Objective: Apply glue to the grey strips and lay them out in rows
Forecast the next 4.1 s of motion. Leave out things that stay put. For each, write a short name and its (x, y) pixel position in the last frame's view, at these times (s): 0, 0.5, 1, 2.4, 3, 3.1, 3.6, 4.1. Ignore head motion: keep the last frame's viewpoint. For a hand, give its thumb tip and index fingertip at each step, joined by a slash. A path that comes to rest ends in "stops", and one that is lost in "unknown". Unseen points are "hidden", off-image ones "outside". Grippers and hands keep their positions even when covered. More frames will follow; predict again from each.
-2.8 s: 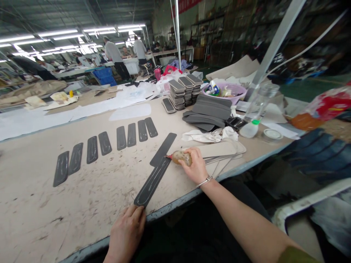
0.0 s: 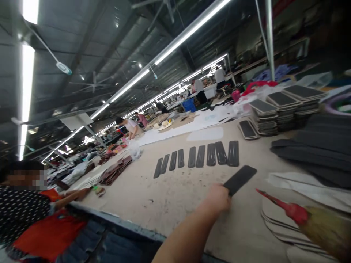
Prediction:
glue squeeze bottle with red nozzle: hidden hidden (262, 234) (252, 216) (243, 219) (232, 227) (226, 238) (269, 222)
dark grey rounded strip: (238, 181) (233, 191) (221, 210) stops
left hand: (231, 199)/(229, 198) (222, 207)/(218, 204) (198, 236)/(203, 236) (202, 234)/(205, 231) stops

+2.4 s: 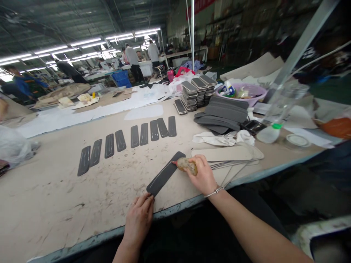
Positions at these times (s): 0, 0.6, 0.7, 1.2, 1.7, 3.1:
glue squeeze bottle with red nozzle: (187, 166) (183, 170) (177, 180) (173, 191) (196, 165) (194, 163)
right hand: (188, 169)/(188, 162) (185, 172)/(189, 164) (178, 182)/(181, 174) (175, 194)/(175, 185) (198, 167)/(199, 160) (195, 162)/(199, 155)

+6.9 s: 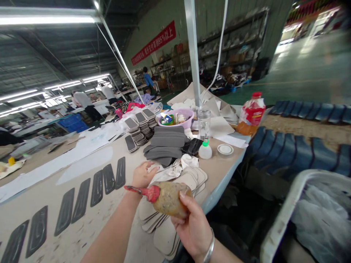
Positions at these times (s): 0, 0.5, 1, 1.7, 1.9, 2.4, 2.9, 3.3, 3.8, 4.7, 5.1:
glue squeeze bottle with red nozzle: (171, 199) (176, 197) (177, 196) (175, 196) (168, 203) (160, 212) (153, 218) (136, 258) outside outside outside
dark grey rounded strip: hidden hidden hidden hidden hidden hidden (91, 213) outside outside outside outside
small bunch of dark grey strips: hidden (167, 152) (167, 153) (113, 188) (116, 223) (118, 225) (116, 228) stops
left hand: (157, 168)/(154, 165) (169, 157)/(168, 147) (175, 156)/(176, 149) (115, 195)/(115, 183) (130, 211)/(125, 198) (91, 249)/(93, 235) (55, 260)/(59, 257) outside outside outside outside
right hand: (181, 195)/(181, 190) (190, 189)/(184, 190) (190, 187)/(185, 190) (184, 192)/(183, 189) (177, 197)/(178, 194) (166, 206)/(169, 202) (157, 213)/(163, 208) (133, 256)/(144, 226) outside outside outside

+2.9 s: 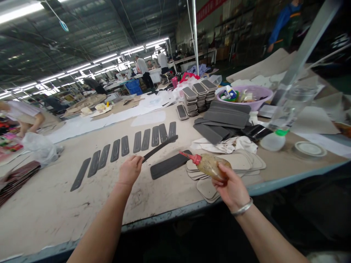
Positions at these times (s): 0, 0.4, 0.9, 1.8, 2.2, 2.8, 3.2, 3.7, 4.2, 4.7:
glue squeeze bottle with red nozzle: (212, 167) (197, 182) (170, 198) (150, 210) (170, 189) (180, 178) (151, 208) (151, 216) (179, 190) (162, 203)
dark grey rounded strip: (159, 147) (148, 194) (141, 199) (144, 194) (142, 196) (141, 198) (143, 196) stops
left hand: (143, 161)/(143, 161) (142, 216)/(146, 210) (136, 224)/(142, 217) (136, 218)/(141, 216) stops
right hand: (219, 164)/(221, 164) (199, 179)/(203, 168) (171, 203)/(176, 188) (158, 216)/(150, 209) (174, 194)/(170, 187) (182, 181)/(183, 174) (156, 211)/(154, 203) (156, 221)/(153, 211) (182, 193)/(181, 185) (167, 209)/(165, 200)

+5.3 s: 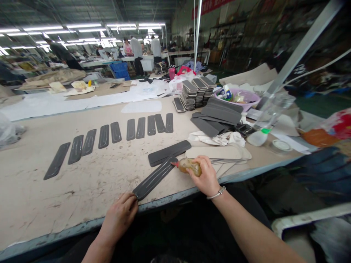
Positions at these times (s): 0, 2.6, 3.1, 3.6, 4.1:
glue squeeze bottle with red nozzle: (189, 167) hidden (179, 167) (188, 164) (204, 158)
dark grey rounded strip: (156, 178) (42, 167) stops
left hand: (137, 202)/(138, 200) (34, 186)/(32, 188) unknown

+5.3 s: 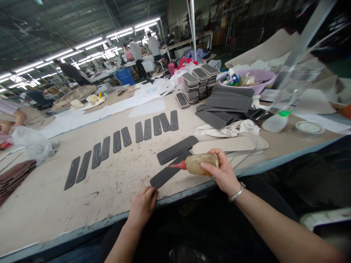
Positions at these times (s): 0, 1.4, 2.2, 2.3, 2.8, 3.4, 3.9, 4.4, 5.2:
glue squeeze bottle with red nozzle: (200, 164) (189, 169) (176, 178) (170, 183) (171, 188) (204, 162) (192, 171) (203, 158) (211, 157)
left hand: (156, 193)/(158, 193) (152, 195)/(154, 192) (152, 194)/(155, 193) (152, 194)/(155, 193) (152, 194)/(154, 193) (154, 193)/(155, 192) (153, 193)/(155, 191) (153, 193)/(154, 191) (150, 193)/(150, 193)
right hand: (203, 165)/(209, 155) (192, 173)/(191, 166) (179, 181)/(180, 173) (173, 186)/(173, 178) (175, 193)/(173, 184) (205, 165)/(207, 158) (194, 174)/(195, 166) (205, 160)/(208, 154) (213, 156)/(221, 148)

